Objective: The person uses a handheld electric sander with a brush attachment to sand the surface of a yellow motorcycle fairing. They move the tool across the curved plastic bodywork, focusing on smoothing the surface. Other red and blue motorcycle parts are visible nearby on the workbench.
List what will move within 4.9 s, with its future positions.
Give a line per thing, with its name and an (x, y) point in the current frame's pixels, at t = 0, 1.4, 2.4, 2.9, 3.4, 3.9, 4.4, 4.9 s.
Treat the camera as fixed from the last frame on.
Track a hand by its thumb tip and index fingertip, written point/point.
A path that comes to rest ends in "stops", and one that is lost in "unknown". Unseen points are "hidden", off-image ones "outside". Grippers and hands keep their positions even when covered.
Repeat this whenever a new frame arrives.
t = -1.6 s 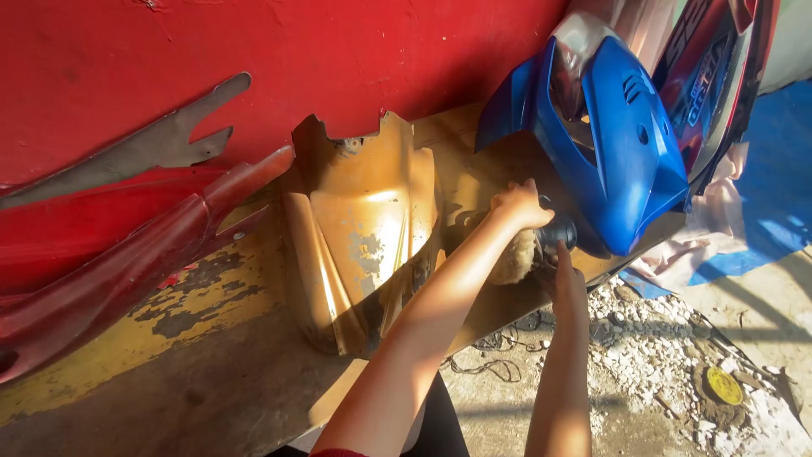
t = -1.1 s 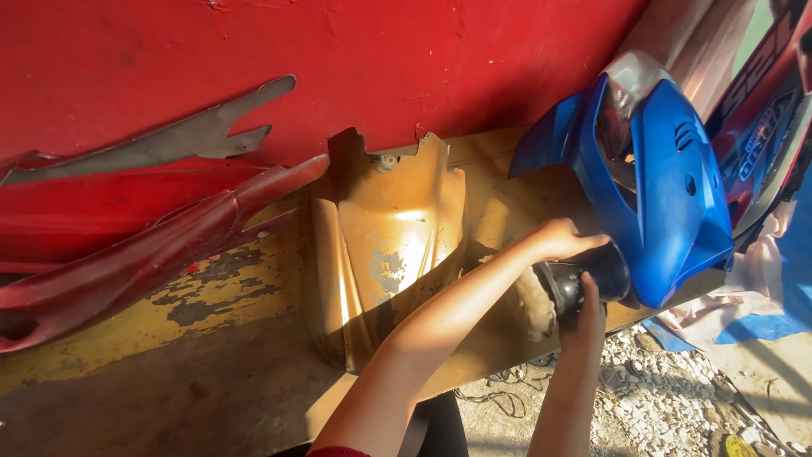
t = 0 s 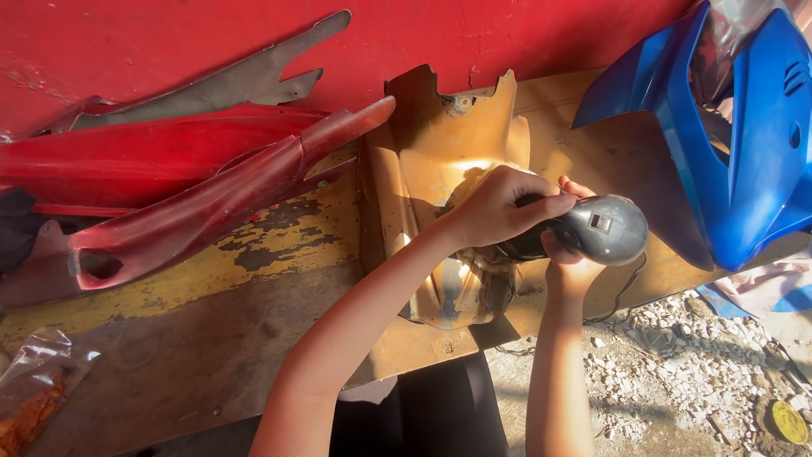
black electric polisher with wool pad: (558, 231) (556, 241) (539, 266) (542, 279) (550, 291) (544, 293) (529, 296) (494, 292)
left hand: (566, 201)/(553, 218) (557, 197)/(546, 214) (529, 223)/(533, 233) (532, 243)/(514, 256) (550, 257)/(527, 267) (536, 261)/(514, 270) (508, 264)/(492, 271) (461, 260)/(453, 271)
right hand: (544, 229)/(578, 189) (534, 240)/(578, 205) (517, 263)/(561, 232) (519, 276)/(566, 248) (528, 285)/(578, 261) (520, 287)/(569, 261) (503, 296)/(571, 271) (463, 297)/(522, 267)

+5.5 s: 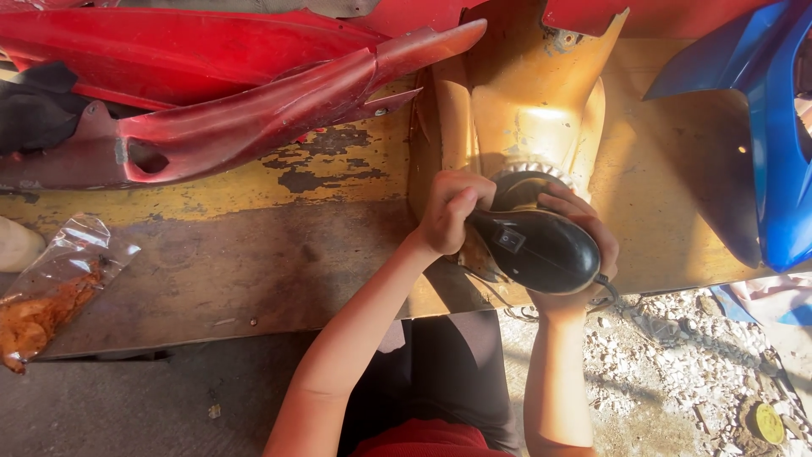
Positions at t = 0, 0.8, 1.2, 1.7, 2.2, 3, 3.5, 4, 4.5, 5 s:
black electric polisher with wool pad: (530, 232) (500, 220) (479, 206) (470, 221) (491, 257) (527, 281) (568, 284) (590, 280) (618, 279) (626, 275)
left hand: (475, 197)/(469, 209) (431, 190)/(436, 207) (409, 174)/(421, 194) (403, 195)/(411, 211) (424, 234)/(428, 246) (482, 263)/(469, 271) (535, 264)/(512, 270) (569, 261)/(544, 270) (599, 269)/(585, 271) (610, 262)/(590, 267)
right hand: (508, 234)/(579, 217) (473, 233)/(529, 200) (461, 218)/(500, 173) (454, 228)/(495, 190) (492, 257)/(519, 238) (544, 287)/(559, 277) (589, 282)/(608, 281) (620, 281)/(636, 287) (584, 281)/(674, 289) (610, 273)/(675, 281)

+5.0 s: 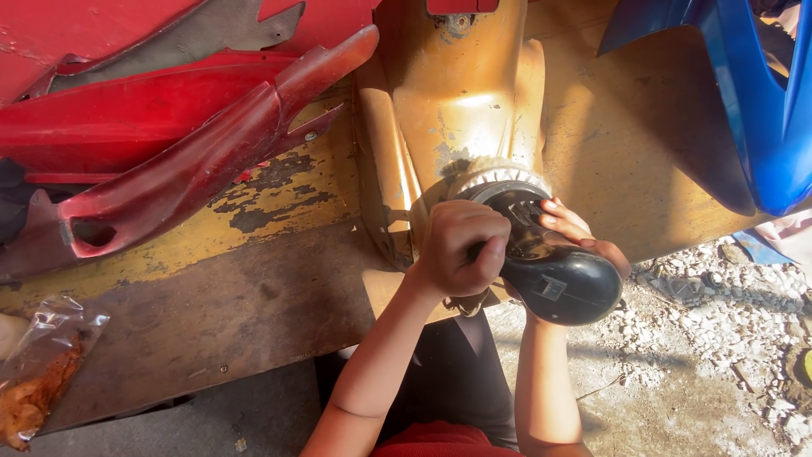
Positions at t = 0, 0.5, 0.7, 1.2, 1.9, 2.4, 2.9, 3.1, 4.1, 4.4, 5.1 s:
black electric polisher with wool pad: (533, 250) (552, 251) (558, 262) (556, 260) (572, 263) (572, 248) (576, 242) (582, 235) (559, 214) (527, 183) (498, 179)
left hand: (503, 242)/(488, 250) (535, 246)/(527, 248) (542, 258)/(533, 260) (540, 258)/(532, 260) (572, 258)/(559, 256) (569, 241)/(558, 242) (572, 230)/(559, 233) (580, 227)/(569, 226) (534, 184)/(515, 201) (485, 151)/(472, 173) (443, 143)/(445, 168)
right hand: (527, 250)/(590, 244) (563, 243)/(618, 246) (531, 261)/(610, 262) (532, 262)/(601, 249) (557, 260)/(606, 244) (559, 247)/(597, 235) (558, 233)/(634, 235) (573, 228)/(629, 220) (525, 220)/(580, 185) (494, 194)/(585, 153) (469, 213)/(556, 153)

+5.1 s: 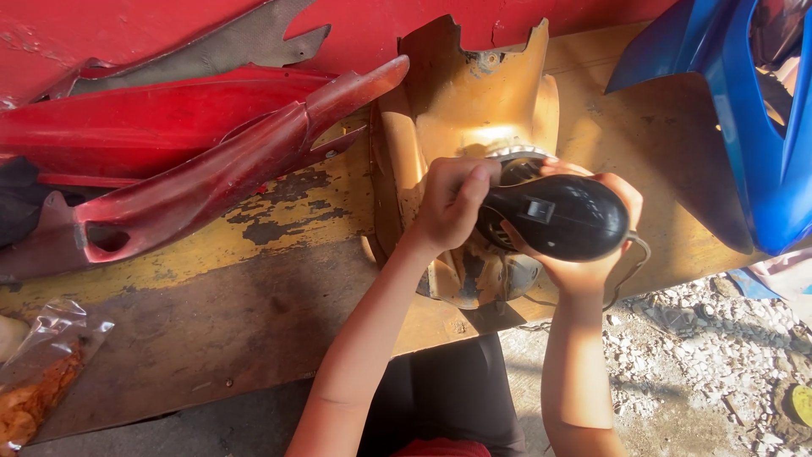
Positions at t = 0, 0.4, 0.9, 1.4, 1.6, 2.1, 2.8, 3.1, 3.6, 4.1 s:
black electric polisher with wool pad: (535, 207) (508, 185) (490, 151) (479, 132) (479, 139) (462, 150) (416, 146) (397, 138) (390, 141) (378, 160)
left hand: (486, 170)/(481, 193) (445, 150)/(465, 164) (421, 116)/(445, 127) (408, 94)/(436, 102) (402, 100)/(430, 108) (389, 110)/(421, 122) (355, 122)/(380, 123) (329, 121)/(358, 117) (314, 133)/(342, 126) (305, 155)/(330, 143)
right hand: (503, 238)/(594, 186) (475, 212)/(528, 156) (463, 170)/(538, 110) (454, 152)/(533, 87) (452, 163)/(516, 99) (434, 173)/(492, 110) (383, 167)/(417, 98) (364, 160)/(386, 87) (354, 165)/(381, 97) (355, 185)/(375, 115)

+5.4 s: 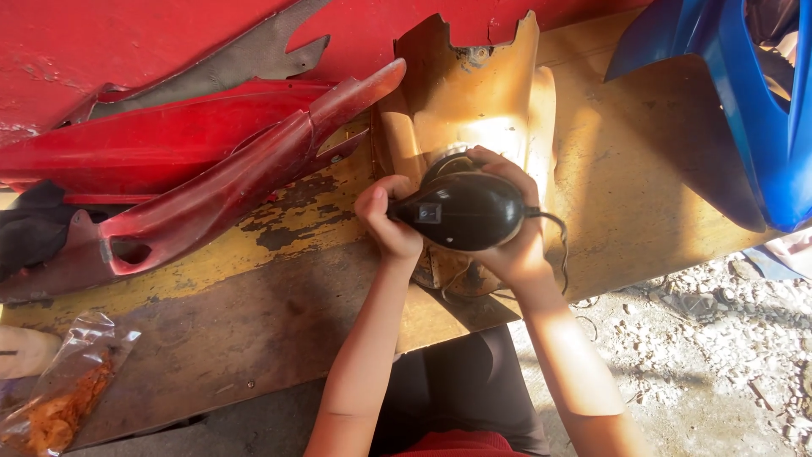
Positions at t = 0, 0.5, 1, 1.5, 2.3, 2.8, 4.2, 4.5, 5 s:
black electric polisher with wool pad: (462, 207) (511, 219) (551, 207) (565, 208) (559, 216) (561, 200) (580, 190) (581, 207) (584, 197)
left hand: (377, 192)/(407, 193) (448, 197)/(451, 208) (507, 184)/(496, 202) (538, 195)/(523, 208) (536, 204)/(519, 216) (536, 178)/(518, 195) (572, 162)/(557, 177) (566, 172)/(548, 193) (390, 253)/(384, 241)
right hand: (436, 241)/(489, 169) (475, 229)/(554, 192) (507, 221)/(582, 179) (531, 217)/(586, 180) (528, 229)/(582, 185) (526, 207)/(586, 172) (559, 185)/(610, 158) (548, 207)/(606, 177) (567, 195)/(615, 171)

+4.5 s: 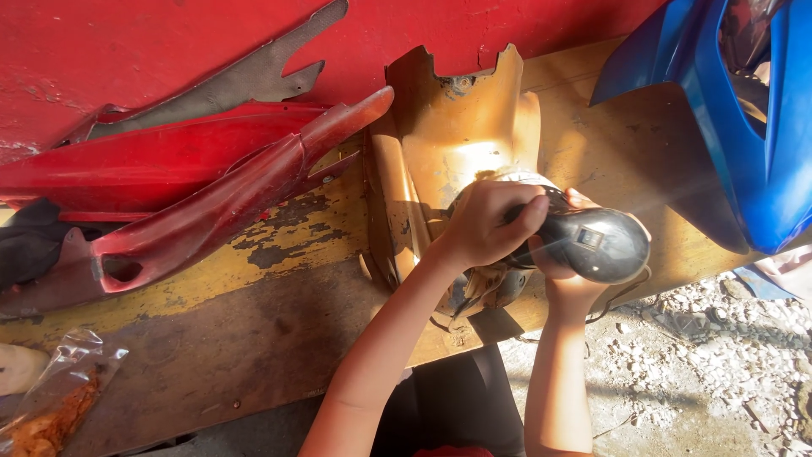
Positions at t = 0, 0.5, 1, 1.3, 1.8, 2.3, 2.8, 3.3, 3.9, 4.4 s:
black electric polisher with wool pad: (561, 232) (567, 222) (629, 283) (628, 287) (643, 299) (632, 297) (561, 269) (535, 248) (520, 242) (505, 239)
yellow motorcycle fairing: (455, 179) (455, 179) (462, 173) (492, 194) (465, 206) (446, 199) stops
left hand: (543, 200)/(528, 219) (378, 275)/(374, 262) (401, 283)/(430, 295) (390, 282)/(403, 280) (323, 220)/(338, 229) (322, 207)/(297, 197) (546, 268)/(553, 248) (495, 228)/(473, 234) (474, 223)/(464, 232) (453, 220)/(447, 228)
right hand: (531, 231)/(585, 203) (550, 220)/(596, 198) (631, 286)/(691, 285) (639, 302)/(702, 295) (650, 312)/(718, 300) (639, 303)/(701, 293) (544, 257)/(594, 247) (489, 253)/(542, 227) (492, 235)/(570, 237) (486, 233)/(535, 221)

